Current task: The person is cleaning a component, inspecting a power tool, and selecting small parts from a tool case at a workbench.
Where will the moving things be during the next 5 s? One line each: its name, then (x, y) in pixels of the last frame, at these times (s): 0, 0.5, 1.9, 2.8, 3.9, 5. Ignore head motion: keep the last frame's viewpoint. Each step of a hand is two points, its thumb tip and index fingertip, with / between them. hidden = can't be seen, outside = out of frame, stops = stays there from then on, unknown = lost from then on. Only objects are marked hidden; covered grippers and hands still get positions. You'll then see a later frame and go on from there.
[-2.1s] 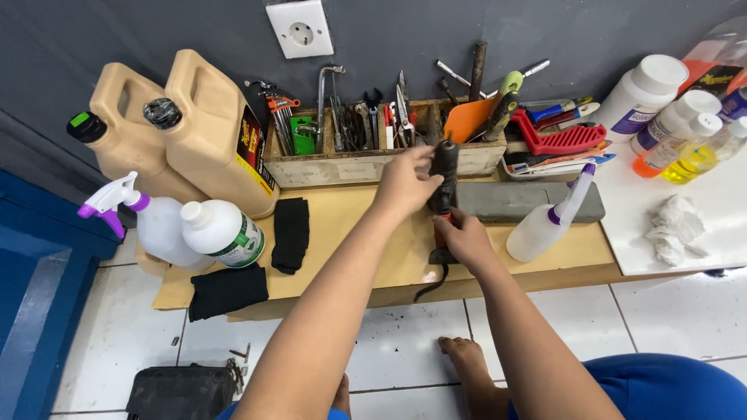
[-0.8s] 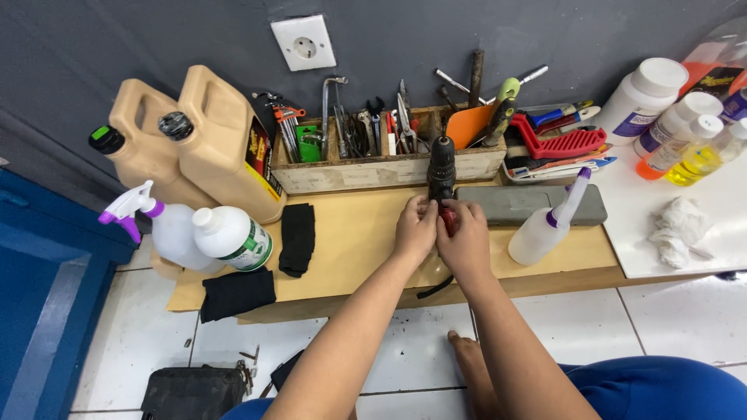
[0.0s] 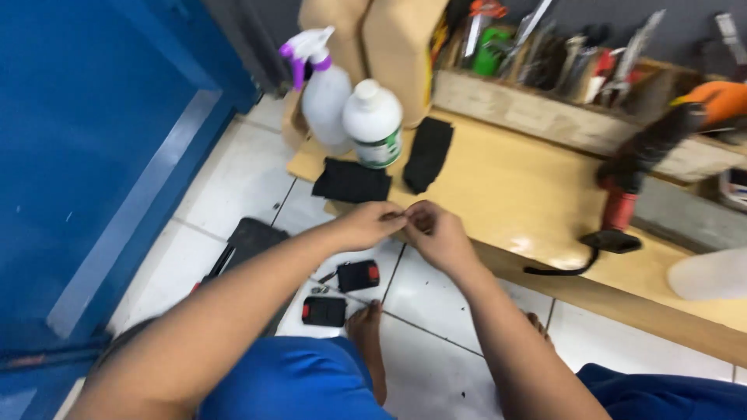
black battery pack with red button: (357, 275) (345, 265) (369, 248) (549, 232) (539, 232) (557, 172)
black battery pack with red button: (323, 310) (323, 310) (344, 271) (520, 221) (532, 207) (573, 151)
left hand: (409, 220)/(407, 218) (339, 278)/(331, 263) (331, 287)/(359, 255) (497, 244)/(528, 197) (528, 243)/(537, 179) (554, 181)/(541, 126)
right hand: (405, 225)/(409, 217) (352, 275)/(351, 252) (367, 269)/(377, 234) (535, 254)/(565, 216) (517, 237)/(561, 200) (561, 185)/(594, 154)

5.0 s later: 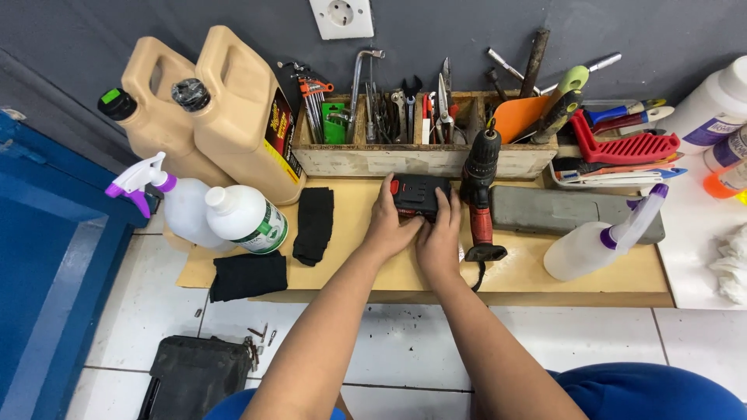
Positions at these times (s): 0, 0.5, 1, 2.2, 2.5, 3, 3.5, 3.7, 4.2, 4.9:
black battery pack with red button: (418, 211) (427, 206) (428, 207) (431, 219) (433, 223) (426, 263) (461, 309) (491, 318) (549, 308) hidden
black battery pack with red button: (419, 192) (428, 181) (430, 182) (425, 193) (428, 199) (416, 240) (444, 286) (480, 297) (542, 286) (550, 281)
left hand: (418, 220)/(391, 176) (426, 207)/(401, 163) (430, 216)/(395, 165) (421, 230)/(408, 183) (426, 240)/(412, 189) (413, 281)/(400, 229) (436, 327)/(430, 272) (464, 332)/(463, 281) (537, 318)/(518, 265) (541, 308)/(552, 281)
right hand: (427, 221)/(438, 188) (423, 226)/(449, 190) (421, 231)/(445, 194) (416, 253)/(452, 204) (422, 262)/(449, 210) (441, 291)/(462, 267) (445, 316)/(483, 282) (473, 324)/(517, 292) (536, 312)/(580, 290) (592, 294)/(636, 285)

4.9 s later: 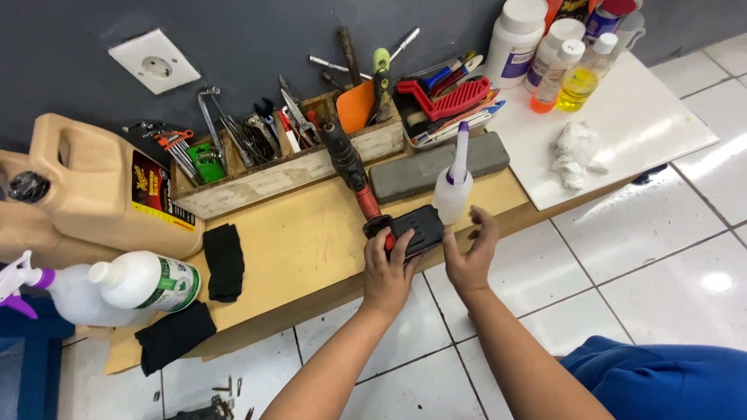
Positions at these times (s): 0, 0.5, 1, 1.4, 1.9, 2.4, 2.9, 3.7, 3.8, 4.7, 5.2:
black battery pack with red button: (414, 231) (428, 222) (431, 218) (426, 221) (418, 223) (414, 201) (413, 198) (414, 196) (414, 196) (393, 212) hidden
translucent spray bottle with purple nozzle: (453, 192) (469, 184) (475, 185) (475, 185) (475, 185) (475, 185) (475, 185) (475, 185) (475, 185) (475, 185) hidden
left hand: (419, 256)/(412, 230) (434, 245)/(426, 220) (436, 243)/(429, 217) (387, 242)/(368, 208) (368, 227)/(375, 212) (375, 227)/(380, 213) (386, 231)/(363, 202) (390, 234)/(370, 203) (391, 235)/(367, 202) (250, 296)/(254, 318) (189, 404)/(204, 392)
right hand: (446, 228)/(473, 207) (455, 198)/(484, 176) (463, 204)/(509, 185) (414, 242)/(416, 218) (395, 249)/(410, 224) (392, 230)/(411, 192) (390, 229)/(414, 192) (396, 231)/(414, 199) (393, 237)/(413, 200) (259, 305)/(259, 299) (186, 394)/(192, 387)

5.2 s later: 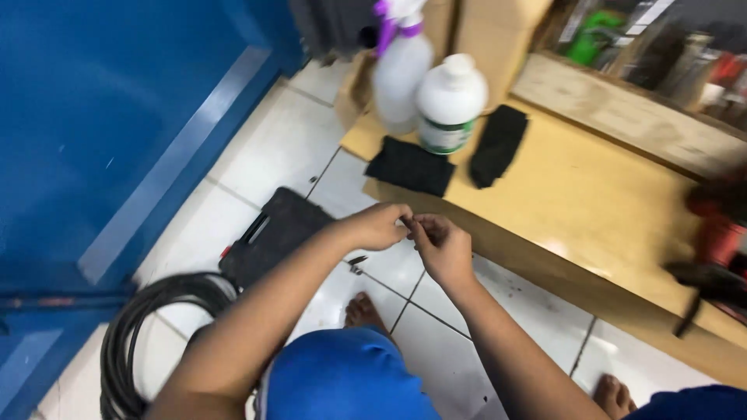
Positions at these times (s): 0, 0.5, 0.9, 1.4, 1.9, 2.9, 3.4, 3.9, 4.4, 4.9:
small metal bits and sockets: (356, 264) (356, 264) (356, 253) (356, 247) (349, 262) (351, 260) (344, 265) (346, 261) (353, 255) (354, 253)
left hand: (403, 231)/(411, 231) (357, 262)/(347, 246) (354, 258)/(353, 245) (346, 256)/(343, 250) (336, 248)/(346, 251) (340, 244)/(353, 244) (333, 252)/(342, 255) (334, 246)/(346, 244) (346, 239)/(359, 239) (343, 239)/(357, 239)
right hand: (414, 224)/(415, 221) (369, 260)/(368, 245) (362, 259)/(357, 244) (359, 253)/(360, 246) (353, 247)/(350, 237) (339, 254)/(337, 245) (356, 246)/(356, 241) (369, 248)/(372, 246) (344, 250)/(345, 242) (367, 225)/(360, 214)

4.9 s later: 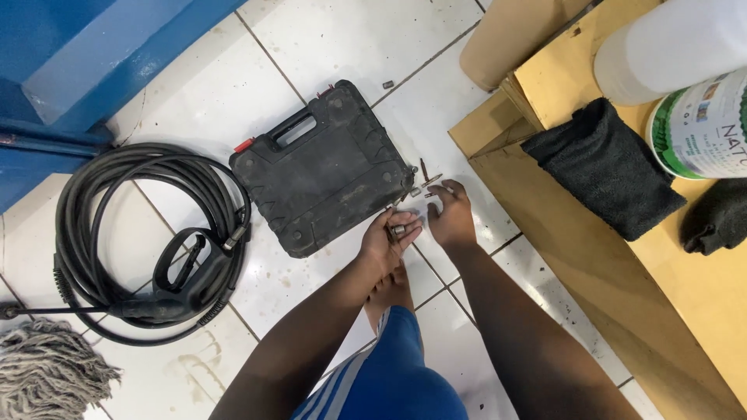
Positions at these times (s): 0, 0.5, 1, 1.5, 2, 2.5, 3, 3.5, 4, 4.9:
small metal bits and sockets: (397, 231) (405, 232) (399, 230) (393, 229) (390, 226) (400, 221) (393, 222) (410, 216) (401, 214) (392, 215)
left hand: (390, 207)/(407, 215) (399, 205)/(419, 208) (395, 206)/(406, 215) (382, 204)/(398, 212) (385, 201)/(396, 208) (395, 197)/(401, 212) (388, 198)/(394, 211) (405, 188)/(413, 200) (394, 187)/(406, 196) (387, 189)/(386, 210)
right hand: (431, 207)/(429, 190) (424, 233)/(422, 223) (393, 216)/(400, 196) (416, 208)/(404, 194) (402, 220)/(399, 210) (429, 224)/(428, 213) (432, 198)/(432, 187) (424, 209)/(425, 202) (436, 188)/(442, 182) (420, 197)/(422, 189)

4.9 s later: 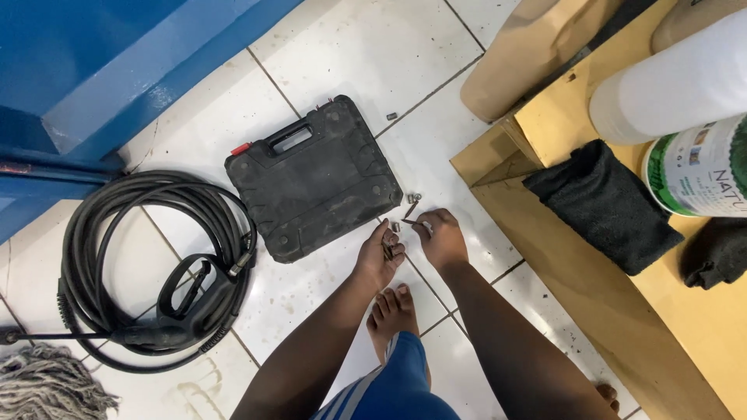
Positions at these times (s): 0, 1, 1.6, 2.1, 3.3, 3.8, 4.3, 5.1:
small metal bits and sockets: (390, 245) (378, 246) (393, 245) (388, 245) (392, 245) (398, 247) (396, 247) (409, 204)
left hand: (385, 220)/(384, 240) (367, 224)/(378, 230) (385, 221)/(391, 235) (379, 219)/(388, 229) (383, 218)/(398, 221) (394, 215)/(393, 238) (392, 216)/(403, 224) (430, 195)/(428, 190)
right hand: (416, 228)/(418, 220) (399, 231)/(403, 225) (418, 226)/(415, 218) (410, 226)/(412, 220) (407, 233)/(404, 217) (417, 211)/(420, 192) (403, 245)/(402, 228) (438, 204)/(430, 191)

